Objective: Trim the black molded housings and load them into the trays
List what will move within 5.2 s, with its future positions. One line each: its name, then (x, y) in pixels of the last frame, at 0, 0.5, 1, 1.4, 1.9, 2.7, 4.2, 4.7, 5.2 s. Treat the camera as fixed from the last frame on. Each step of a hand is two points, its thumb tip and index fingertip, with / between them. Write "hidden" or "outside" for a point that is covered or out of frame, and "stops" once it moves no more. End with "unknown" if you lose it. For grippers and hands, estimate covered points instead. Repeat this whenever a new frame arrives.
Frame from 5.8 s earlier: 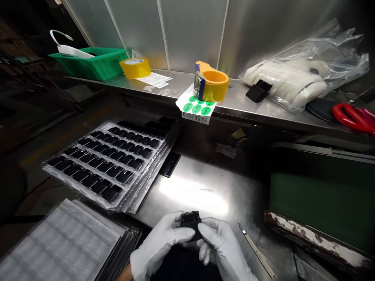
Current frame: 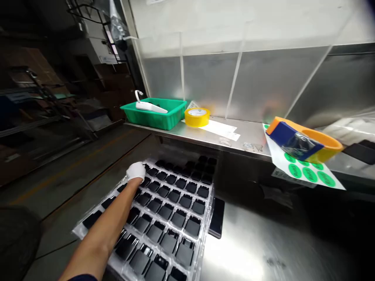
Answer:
left hand: (152, 163)/(150, 162) outside/(261, 251) outside unknown

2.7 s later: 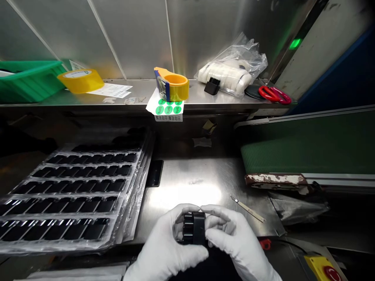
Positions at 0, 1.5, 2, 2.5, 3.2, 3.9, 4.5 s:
black molded housing: (195, 229) (236, 211) (215, 228) outside outside (189, 268) (207, 229)
red air blow gun: (265, 244) (265, 244) outside outside outside outside outside
left hand: (208, 256)/(207, 212) (250, 249)/(241, 205) (222, 239)/(221, 234) outside outside outside/(199, 273) (216, 229)/(212, 222)

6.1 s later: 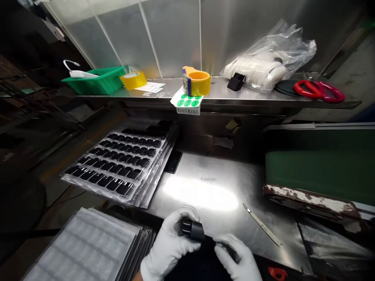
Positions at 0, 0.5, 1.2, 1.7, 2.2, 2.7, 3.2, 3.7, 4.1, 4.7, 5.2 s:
black molded housing: (193, 230) (161, 199) (150, 188) (159, 184) (174, 182) (173, 178) (177, 192) (180, 191) (189, 181) (206, 181) (219, 189)
left hand: (206, 247)/(197, 226) (167, 210)/(165, 197) (149, 200)/(155, 177) (157, 191)/(162, 169) (178, 187)/(178, 173) (175, 186)/(177, 167) (175, 181)/(180, 190) (183, 183)/(189, 191) (197, 190)/(196, 179) (218, 187)/(223, 187) (213, 189)/(221, 168)
right hand: (216, 248)/(213, 243) (156, 202)/(168, 212) (146, 200)/(148, 198) (163, 199)/(159, 197) (177, 198)/(176, 193) (177, 179)/(183, 195) (169, 210)/(192, 173) (172, 215)/(191, 170) (188, 195)/(197, 173) (209, 189)/(205, 181) (220, 186)/(219, 183)

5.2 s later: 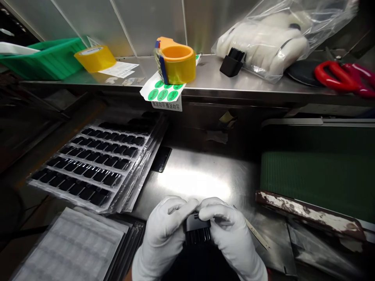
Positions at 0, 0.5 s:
black molded housing: (198, 229) (177, 232)
left hand: (193, 221)/(202, 202) (182, 238)/(184, 231)
right hand: (201, 220)/(200, 222) (178, 240)/(179, 225)

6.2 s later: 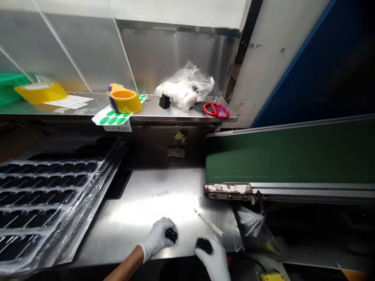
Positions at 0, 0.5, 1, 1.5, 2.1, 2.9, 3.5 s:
black molded housing: (204, 246) (172, 227) stops
black molded housing: hidden outside outside (369, 128) (316, 142) (134, 278) outside
black molded housing: hidden outside outside outside outside (159, 278) outside

